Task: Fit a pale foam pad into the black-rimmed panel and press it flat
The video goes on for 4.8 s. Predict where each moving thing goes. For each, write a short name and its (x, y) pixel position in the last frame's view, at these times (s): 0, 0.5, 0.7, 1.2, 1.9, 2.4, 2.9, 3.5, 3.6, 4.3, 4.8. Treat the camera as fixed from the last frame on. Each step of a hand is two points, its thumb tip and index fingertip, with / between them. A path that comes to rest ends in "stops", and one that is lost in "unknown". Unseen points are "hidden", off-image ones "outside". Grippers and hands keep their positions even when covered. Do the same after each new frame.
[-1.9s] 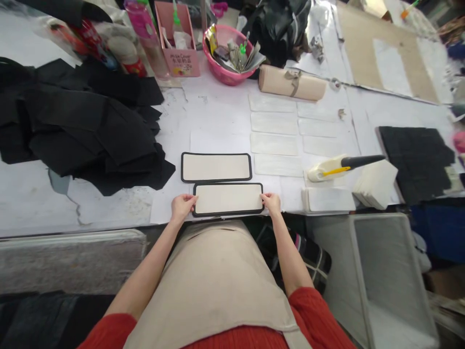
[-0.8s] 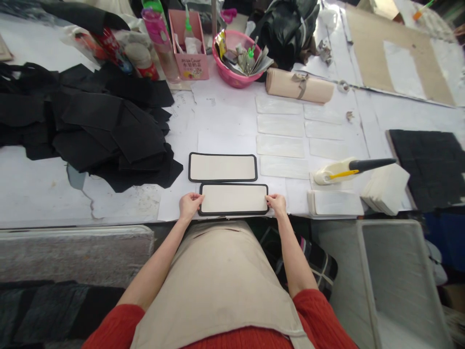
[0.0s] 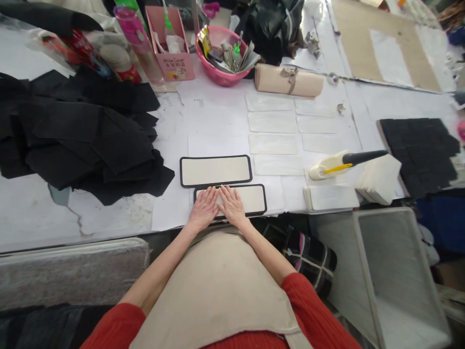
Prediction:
pale foam pad: (230, 201) (230, 201) (230, 201) (230, 201) (224, 186) (216, 171) (217, 170) (214, 174) stops
black rounded rectangular panel: (230, 201) (230, 201) (230, 201) (230, 201) (224, 186) (216, 172) (217, 171) (214, 174) stops
left hand: (218, 207)/(219, 191) (218, 208)/(219, 190) (219, 207)/(219, 191) (198, 210)/(198, 202) (189, 191)/(186, 189) (183, 174)/(180, 175) (223, 173)/(221, 159) (232, 173)/(231, 157) stops
right hand: (217, 204)/(218, 189) (250, 198)/(259, 185) (251, 197)/(259, 185) (261, 201)/(265, 194) (259, 187)/(260, 183) (249, 170)/(250, 167) (250, 171)/(251, 166) (257, 126)/(255, 129) (255, 115)/(253, 118) (251, 100)/(248, 102) (256, 118)/(256, 120)

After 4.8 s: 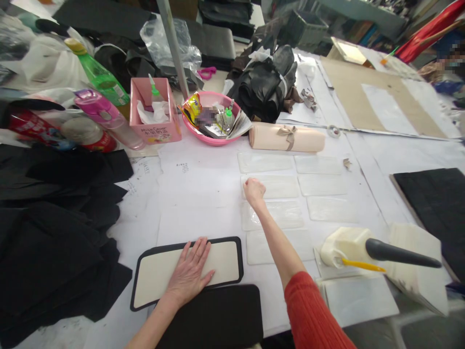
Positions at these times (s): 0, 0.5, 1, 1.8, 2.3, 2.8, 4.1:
pale foam pad: (272, 187) (271, 186) (302, 217) outside outside outside (207, 334)
left hand: (212, 269)/(213, 244) (212, 269)/(213, 244) (212, 268)/(212, 246) outside/(208, 328) outside unknown
right hand: (248, 183)/(248, 185) (246, 186)/(244, 186) (329, 234)/(325, 236) unknown

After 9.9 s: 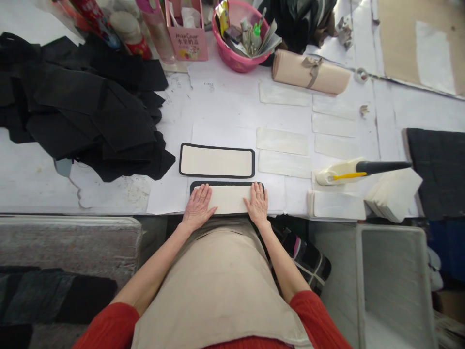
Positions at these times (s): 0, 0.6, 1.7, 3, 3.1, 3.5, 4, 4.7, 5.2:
left hand: (215, 207)/(212, 188) (215, 207)/(212, 188) (211, 206)/(207, 187) (211, 207)/(207, 187) (211, 207)/(206, 187) (211, 206)/(206, 188) (211, 207)/(206, 188) (192, 207)/(193, 199) (192, 203)/(190, 201)
right hand: (243, 198)/(251, 184) (247, 197)/(257, 184) (218, 199)/(215, 187) (259, 195)/(261, 198) (263, 196)/(264, 199) (274, 196)/(269, 200) (252, 191)/(262, 181) (261, 205)/(267, 196) (263, 207)/(272, 194)

